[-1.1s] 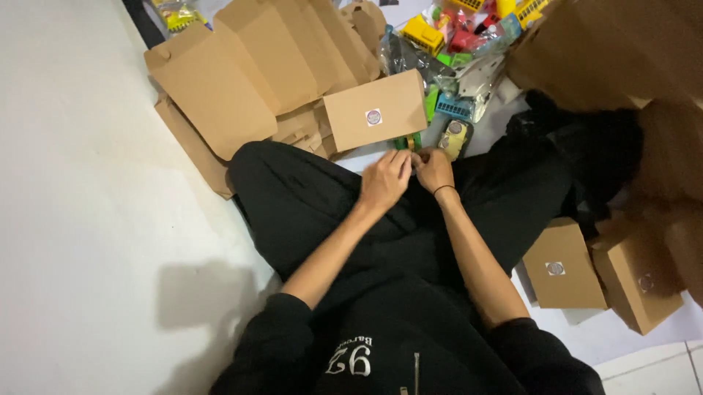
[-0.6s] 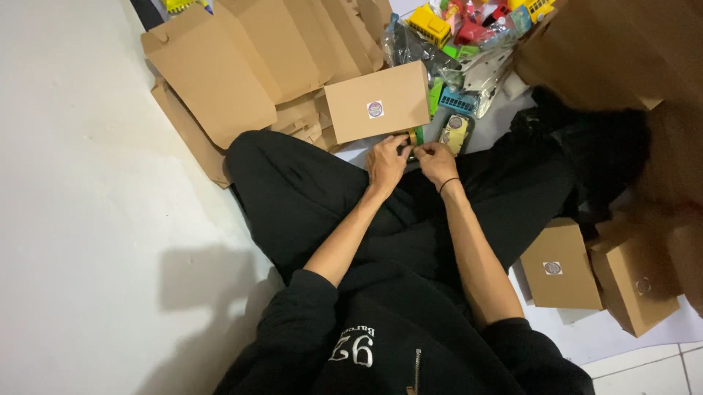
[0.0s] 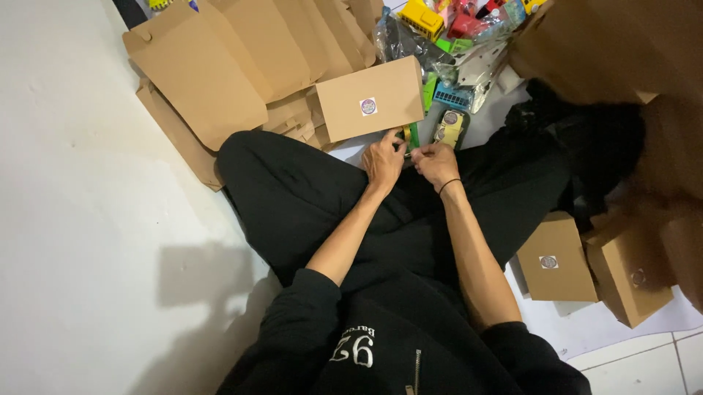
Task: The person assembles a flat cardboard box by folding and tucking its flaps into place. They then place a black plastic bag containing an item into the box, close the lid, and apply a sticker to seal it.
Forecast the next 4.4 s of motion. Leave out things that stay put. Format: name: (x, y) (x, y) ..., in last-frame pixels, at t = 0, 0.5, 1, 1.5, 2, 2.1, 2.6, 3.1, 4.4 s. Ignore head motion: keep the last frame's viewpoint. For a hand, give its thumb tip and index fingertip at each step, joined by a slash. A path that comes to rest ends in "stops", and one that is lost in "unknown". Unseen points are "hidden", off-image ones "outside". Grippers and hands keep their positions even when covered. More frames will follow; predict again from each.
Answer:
closed cardboard box with round sticker: (370, 100) (370, 100) (370, 100) (370, 100) (370, 106) (370, 105) (369, 105) (387, 62) outside
left hand: (402, 142)/(401, 137) (400, 140)/(399, 132) (409, 149)/(398, 146) (409, 152)/(402, 148) (370, 126)/(362, 135) (365, 122)/(358, 131) (359, 127)/(358, 130) (383, 110)/(367, 87) (381, 71)/(396, 111)
right hand: (413, 152)/(415, 152) (410, 158)/(418, 156) (411, 160)/(414, 157) (420, 157)/(420, 159) (422, 119)/(437, 112) (407, 104)/(436, 84) (411, 99)/(437, 72) (462, 60)/(508, 20) (424, 90)/(507, 85)

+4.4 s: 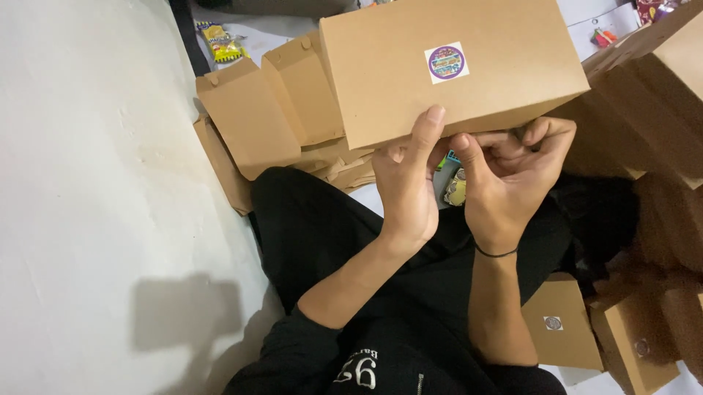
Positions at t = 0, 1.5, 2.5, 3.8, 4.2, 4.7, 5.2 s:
closed cardboard box with round sticker: (453, 68) (464, 90) (467, 95) outside outside outside outside
left hand: (433, 122)/(440, 152) (434, 143)/(434, 126) (435, 149)/(420, 193) outside outside/(671, 10) (677, 72)/(658, 21) (666, 86)/(645, 28)
right hand: (460, 140)/(525, 141) (463, 149)/(541, 140) (443, 158)/(614, 122) outside outside outside outside

